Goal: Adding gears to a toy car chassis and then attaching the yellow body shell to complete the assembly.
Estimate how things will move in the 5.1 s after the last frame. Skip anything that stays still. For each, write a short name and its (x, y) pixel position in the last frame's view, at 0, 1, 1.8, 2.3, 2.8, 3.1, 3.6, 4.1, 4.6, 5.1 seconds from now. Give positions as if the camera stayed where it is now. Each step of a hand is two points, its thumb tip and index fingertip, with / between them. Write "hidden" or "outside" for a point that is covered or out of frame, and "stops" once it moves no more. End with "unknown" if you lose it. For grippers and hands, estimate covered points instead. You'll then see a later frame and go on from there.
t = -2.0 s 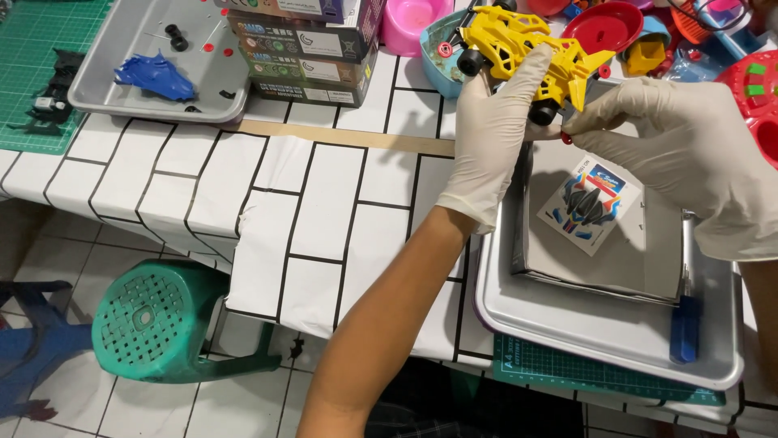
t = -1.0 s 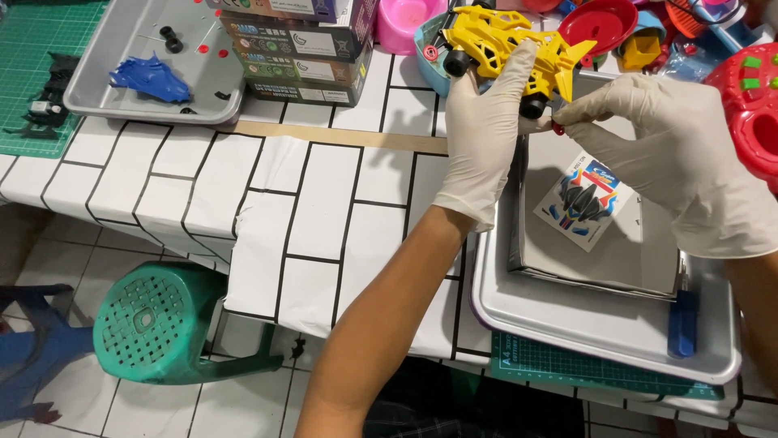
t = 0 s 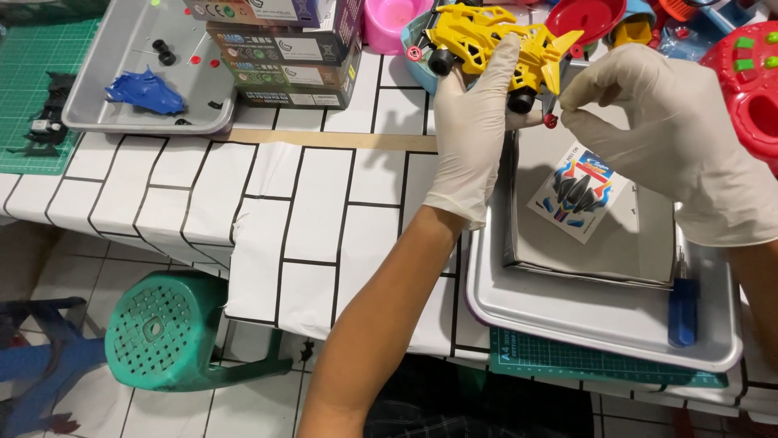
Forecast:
yellow toy car with black wheels and red rollers: (498, 51) (503, 53) (495, 48) (498, 34) (502, 47) (517, 61) (545, 80) (543, 79) (550, 78) (551, 79)
left hand: (512, 41)/(503, 39) (517, 45)/(511, 49) (509, 48)/(493, 35) (515, 41)/(501, 22) (536, 48)/(520, 25) (545, 48)/(546, 36) (576, 70)/(568, 46) (576, 72)/(574, 52) (584, 78)/(583, 72) (586, 79)/(586, 69)
right hand: (572, 111)/(574, 102) (577, 131)/(569, 126) (642, 174)/(634, 173) (621, 221)/(627, 210) (639, 183)/(619, 151) (664, 79)/(653, 45) (627, 97)/(651, 72) (633, 93)/(645, 71) (628, 98)/(638, 81) (626, 98)/(637, 75)

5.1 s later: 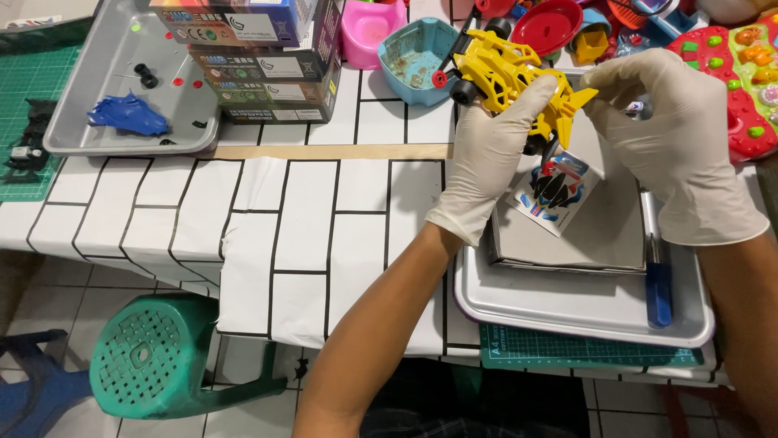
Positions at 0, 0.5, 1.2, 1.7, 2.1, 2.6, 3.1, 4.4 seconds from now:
yellow toy car with black wheels and red rollers: (519, 85) (520, 84) (519, 84) (518, 85) (516, 87) (517, 87) (504, 83) (496, 85)
left hand: (550, 83)/(550, 75) (550, 85)/(553, 74) (548, 86)/(550, 75) (552, 85)/(551, 75) (547, 89)/(542, 72) (548, 88)/(547, 72) (531, 68)/(536, 68) (481, 48)/(487, 82)
right hand: (589, 100)/(597, 78) (598, 102)/(595, 83) (591, 96)/(584, 80) (598, 104)/(583, 80) (606, 90)/(600, 66) (597, 100)/(590, 81) (620, 170)/(608, 145) (570, 158)/(560, 161)

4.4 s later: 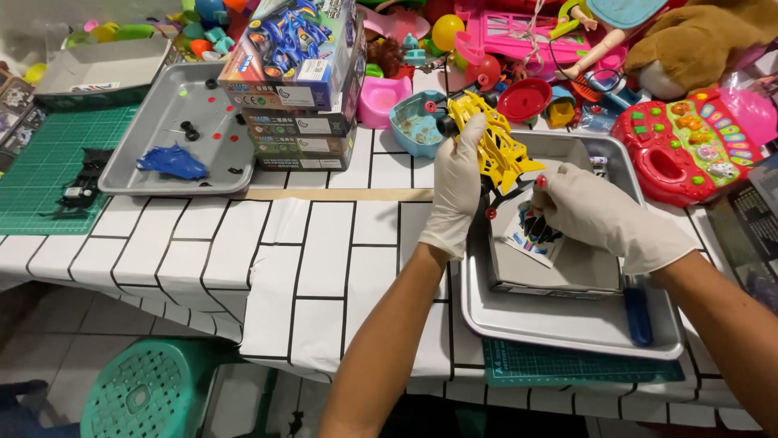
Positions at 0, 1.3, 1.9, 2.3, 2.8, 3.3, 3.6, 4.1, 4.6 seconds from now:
yellow toy car with black wheels and red rollers: (489, 144) (559, 184) stops
left hand: (477, 116)/(481, 141) (576, 180)/(565, 117) (576, 187)/(573, 111) (575, 189)/(572, 113) (573, 188)/(568, 112) (573, 189)/(570, 111) (573, 191)/(569, 112) stops
right hand: (553, 203)/(545, 205) (591, 133)/(615, 113) (594, 136)/(612, 114) (590, 128)/(604, 120) (588, 128)/(600, 121) (590, 128)/(600, 123) (591, 127)/(599, 124) (594, 124)/(601, 121) (593, 129)/(595, 122)

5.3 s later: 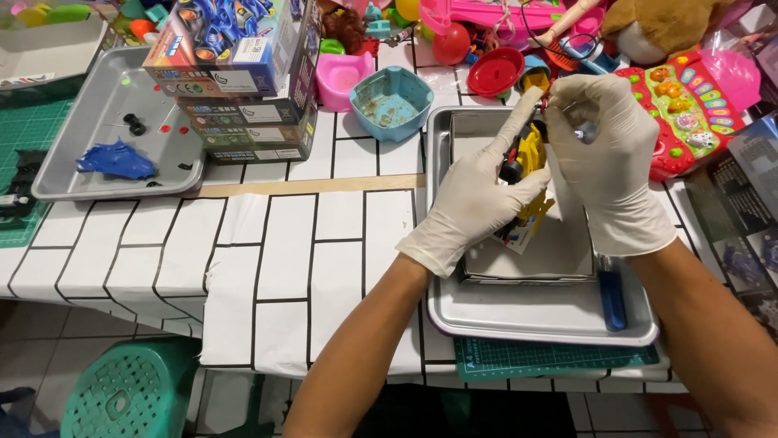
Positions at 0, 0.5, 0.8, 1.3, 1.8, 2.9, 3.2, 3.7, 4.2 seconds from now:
yellow toy car with black wheels and red rollers: (525, 172) (525, 171) (525, 172) (527, 171) (529, 174) (526, 168) (482, 145) (471, 144) (472, 137)
left hand: (542, 174)/(533, 87) (542, 175)/(533, 88) (543, 176)/(532, 90) (545, 177)/(534, 89) (546, 181)/(539, 95) (543, 169)/(530, 86) (481, 117)/(455, 103) (461, 122)/(447, 114) (467, 116)/(444, 82)
right hand: (552, 102)/(563, 90) (556, 102)/(561, 93) (557, 102)/(558, 94) (563, 100)/(567, 87) (564, 105)/(560, 93) (558, 105)/(572, 66) (559, 213)/(551, 202) (580, 204)/(559, 213) (565, 206)/(560, 204)

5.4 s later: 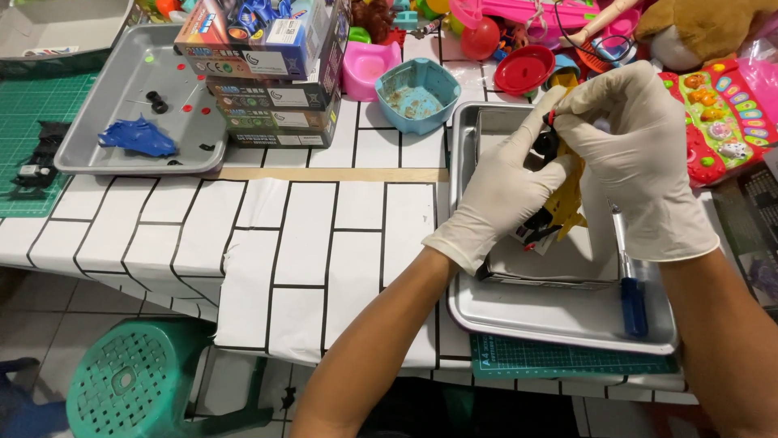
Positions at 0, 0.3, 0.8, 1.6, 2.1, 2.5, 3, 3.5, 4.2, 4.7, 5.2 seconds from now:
left hand: (564, 160)/(561, 85) (566, 160)/(559, 83) (565, 161)/(561, 83) (573, 160)/(564, 79) (572, 159)/(561, 79) (570, 158)/(561, 81) (569, 163)/(564, 83) (570, 160)/(562, 81) (574, 163)/(566, 85) (576, 164)/(570, 83) (578, 164)/(579, 96)
right hand: (559, 116)/(588, 101) (564, 116)/(583, 103) (568, 117)/(580, 103) (573, 115)/(581, 100) (576, 118)/(585, 101) (573, 114)/(583, 100) (580, 111)/(584, 101) (580, 112)/(583, 98) (586, 111)/(581, 104) (587, 125)/(590, 93) (600, 119)/(591, 96)

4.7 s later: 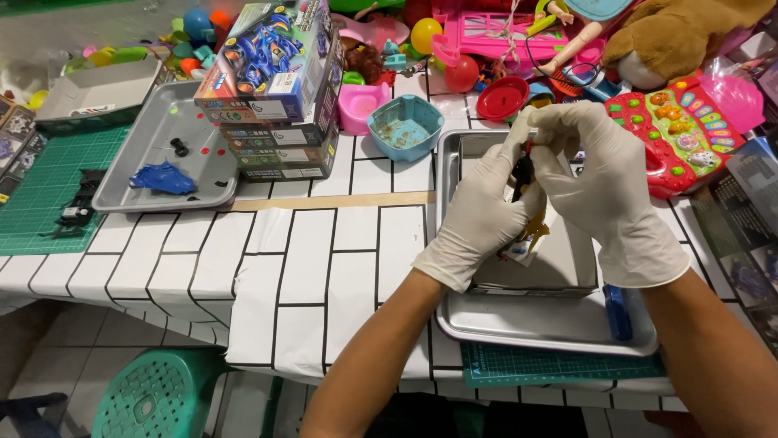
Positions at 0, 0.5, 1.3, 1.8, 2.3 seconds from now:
left hand: (540, 181)/(525, 112) (542, 180)/(536, 122) (538, 182)/(528, 122) (513, 167)/(494, 128) (466, 143)/(456, 128)
right hand: (546, 146)/(542, 119) (554, 140)/(540, 121) (550, 137)/(542, 113) (543, 136)/(546, 103) (519, 171)/(510, 155)

